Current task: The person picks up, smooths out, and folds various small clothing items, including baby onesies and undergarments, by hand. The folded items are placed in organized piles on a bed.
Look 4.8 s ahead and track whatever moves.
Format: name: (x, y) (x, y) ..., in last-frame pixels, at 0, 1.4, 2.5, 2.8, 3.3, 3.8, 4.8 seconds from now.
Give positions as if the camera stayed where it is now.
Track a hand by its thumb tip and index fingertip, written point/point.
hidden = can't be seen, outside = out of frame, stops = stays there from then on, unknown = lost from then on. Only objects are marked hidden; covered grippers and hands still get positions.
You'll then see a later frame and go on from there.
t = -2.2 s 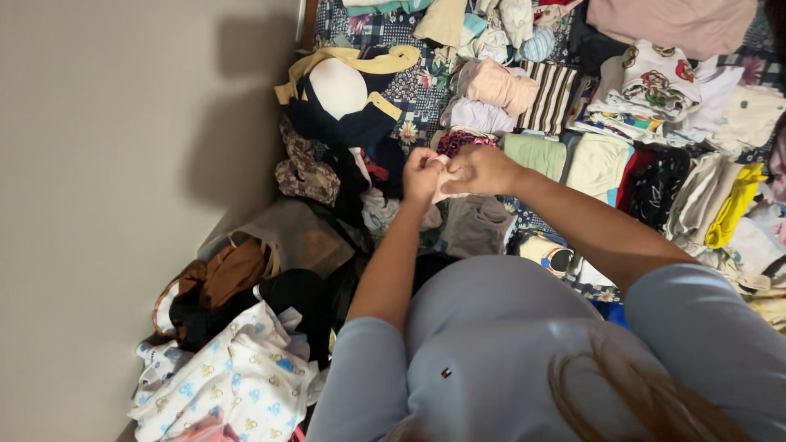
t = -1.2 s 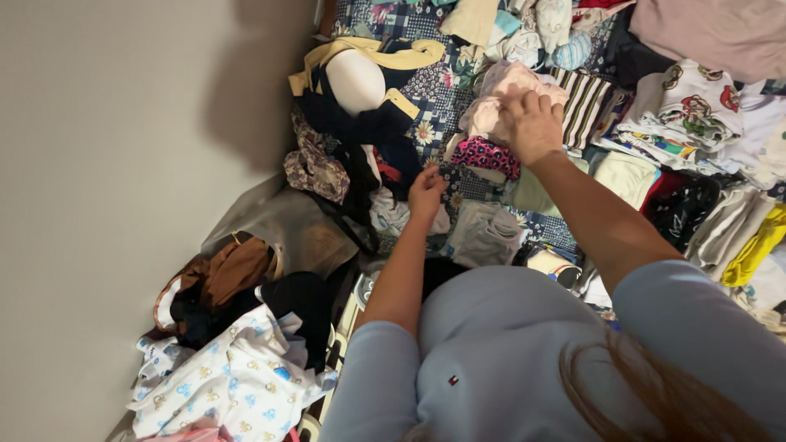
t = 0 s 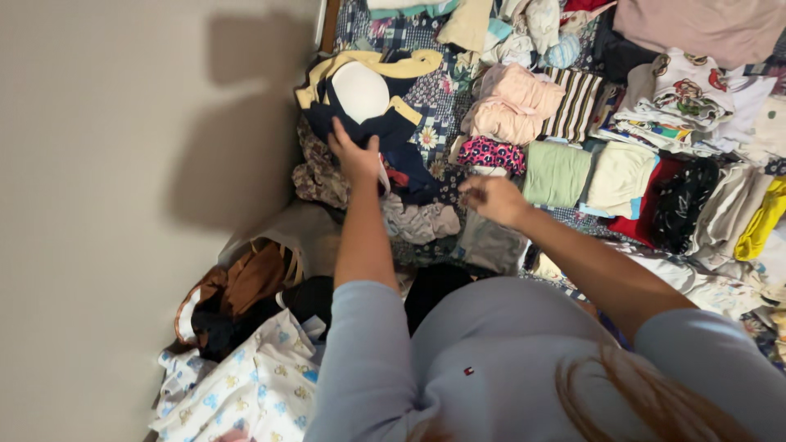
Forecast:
navy onesie with yellow trim: (364, 123) (368, 112) (430, 178) (461, 205) (449, 199) (462, 222) (534, 204)
left hand: (373, 138)/(339, 121) (327, 108)/(322, 105) (291, 150)/(292, 151) (411, 191)/(392, 155) (395, 166)/(387, 161) (453, 169)/(443, 154) (407, 164)/(402, 166)
right hand: (468, 202)/(463, 191) (474, 207)/(468, 197) (479, 92)/(485, 116) (484, 180)/(472, 169) (549, 35)/(538, 39) (478, 126)/(450, 107) (621, 102)/(573, 100)

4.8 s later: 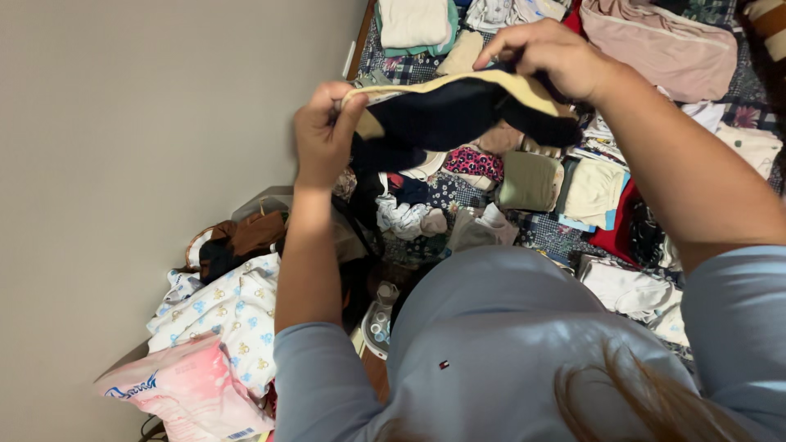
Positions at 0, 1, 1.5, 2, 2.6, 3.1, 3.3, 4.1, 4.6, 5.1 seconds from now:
navy onesie with yellow trim: (442, 117) (437, 104) (434, 116) (438, 119) (431, 138) (429, 152) (431, 150) (439, 153) (438, 169) (443, 176)
left hand: (363, 98)/(362, 102) (378, 98)/(372, 100) (382, 85)/(385, 93) (406, 96)/(417, 93) (407, 133)/(415, 108) (405, 142)/(403, 110) (404, 134)/(379, 101) (418, 143)/(405, 124) (403, 143)/(417, 140) (421, 155)/(417, 144)
right hand: (527, 70)/(493, 68) (495, 65)/(518, 74) (474, 72)/(494, 72) (467, 84)/(483, 80) (468, 98)/(458, 83) (456, 138)/(454, 123) (461, 119)/(463, 110) (456, 110)/(449, 109) (449, 162)/(445, 160) (447, 144)/(445, 152)

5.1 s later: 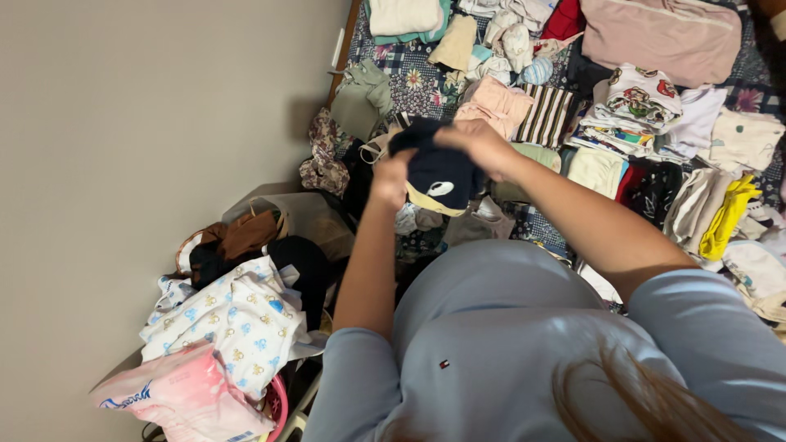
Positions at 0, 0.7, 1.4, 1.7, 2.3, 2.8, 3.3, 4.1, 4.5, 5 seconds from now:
navy onesie with yellow trim: (438, 168) (438, 165) (438, 150) (440, 154) (439, 142) (453, 146) (439, 106) (438, 87) (481, 121) (453, 166)
left hand: (416, 147)/(411, 136) (438, 167)/(437, 155) (428, 155)/(442, 144) (404, 133)/(426, 127) (445, 167)/(442, 161) (425, 145)/(416, 122) (355, 122)/(354, 118) (371, 139)/(370, 125) (455, 209)/(466, 205) (451, 173)/(459, 153)
right hand: (441, 136)/(439, 145) (457, 139)/(450, 133) (462, 155)/(453, 115) (462, 132)/(457, 120) (445, 140)/(433, 113) (465, 102)/(461, 101) (488, 71)/(493, 53) (521, 29)/(500, 27) (492, 53)/(490, 38) (461, 150)/(441, 135)

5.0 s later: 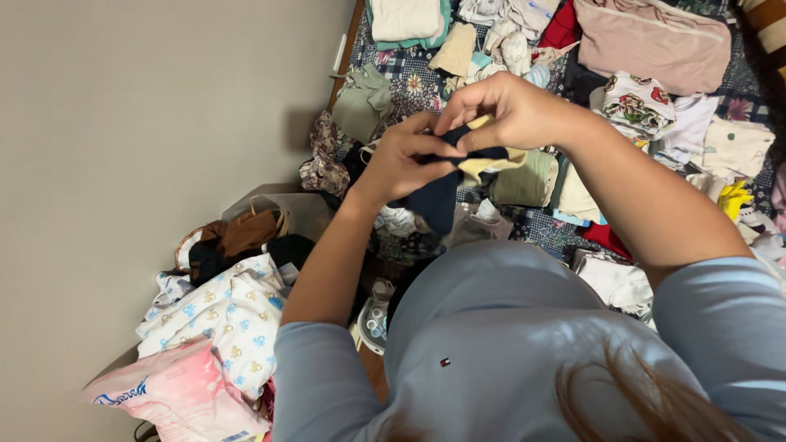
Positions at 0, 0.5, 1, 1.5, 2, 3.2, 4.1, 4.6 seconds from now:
navy onesie with yellow trim: (454, 166) (448, 155) (482, 127) (493, 120) (470, 94) (487, 104) (483, 182) (451, 202)
left hand: (452, 173)/(461, 153) (451, 159)/(439, 142) (453, 172)/(446, 155) (457, 181)/(449, 175) (388, 129)/(362, 137) (445, 117)/(451, 106) (453, 178)/(463, 160) (451, 187)/(459, 179)
right hand: (463, 150)/(443, 135) (469, 132)/(464, 121) (504, 87)/(497, 81) (528, 59)/(520, 55) (577, 35)/(551, 24) (546, 51)/(529, 41) (495, 63)/(502, 30) (464, 210)/(456, 183)

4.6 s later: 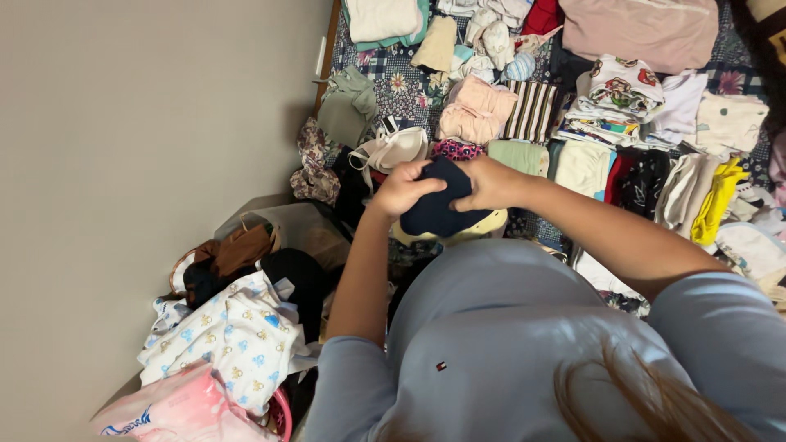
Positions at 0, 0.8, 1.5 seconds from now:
navy onesie with yellow trim: (442, 203) (405, 170) (411, 104)
left hand: (442, 188)/(448, 179) (369, 170)/(391, 151) (347, 149)/(345, 147)
right hand: (455, 210)/(446, 183) (418, 169)/(422, 131) (417, 105)/(434, 63)

